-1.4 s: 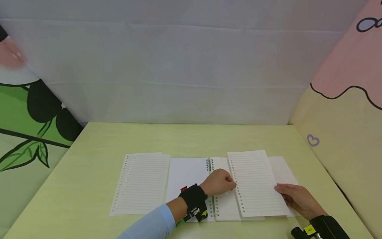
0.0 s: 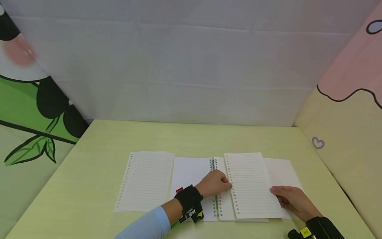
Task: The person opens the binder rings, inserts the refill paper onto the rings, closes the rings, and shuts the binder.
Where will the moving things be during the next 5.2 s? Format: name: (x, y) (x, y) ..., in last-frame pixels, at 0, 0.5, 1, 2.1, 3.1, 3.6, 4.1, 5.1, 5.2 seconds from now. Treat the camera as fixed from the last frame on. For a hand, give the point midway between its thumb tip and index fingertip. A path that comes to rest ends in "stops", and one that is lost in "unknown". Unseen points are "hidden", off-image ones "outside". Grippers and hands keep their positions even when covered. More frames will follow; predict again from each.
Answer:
lined refill sheet: (252, 185) (248, 185) (244, 186) (240, 187) stops
left hand: (221, 188) (218, 189) (214, 190) (210, 190) (207, 187) (208, 164) stops
right hand: (262, 189) (258, 190) (256, 191) (251, 192) (250, 191) (249, 191) (251, 190) stops

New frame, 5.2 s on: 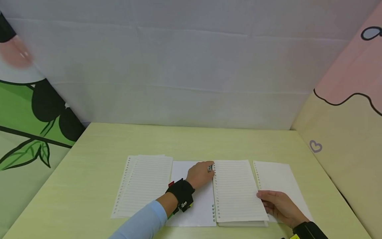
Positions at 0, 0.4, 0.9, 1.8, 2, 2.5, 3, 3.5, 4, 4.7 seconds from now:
left hand: (208, 167) (208, 167) (209, 168) (212, 187) (214, 198) (214, 202) (214, 203) stops

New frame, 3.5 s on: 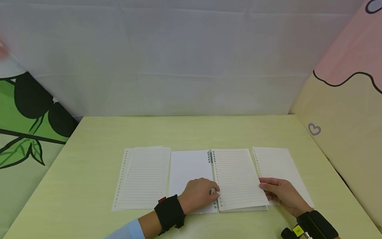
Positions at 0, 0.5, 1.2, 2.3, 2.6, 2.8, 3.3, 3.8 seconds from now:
left hand: (213, 193) (213, 194) (213, 195) (214, 197) (214, 197) (214, 197) (214, 196) (222, 187)
right hand: (253, 182) (253, 181) (254, 180) (220, 202) (220, 201) (218, 202) (217, 202) (245, 187)

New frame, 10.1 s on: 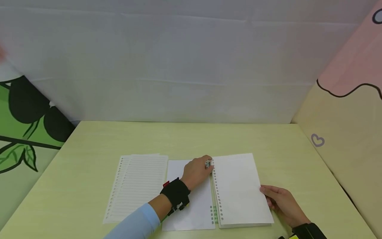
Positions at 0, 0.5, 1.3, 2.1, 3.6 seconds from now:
left hand: (207, 163) (207, 164) (207, 171) (207, 169) (214, 206)

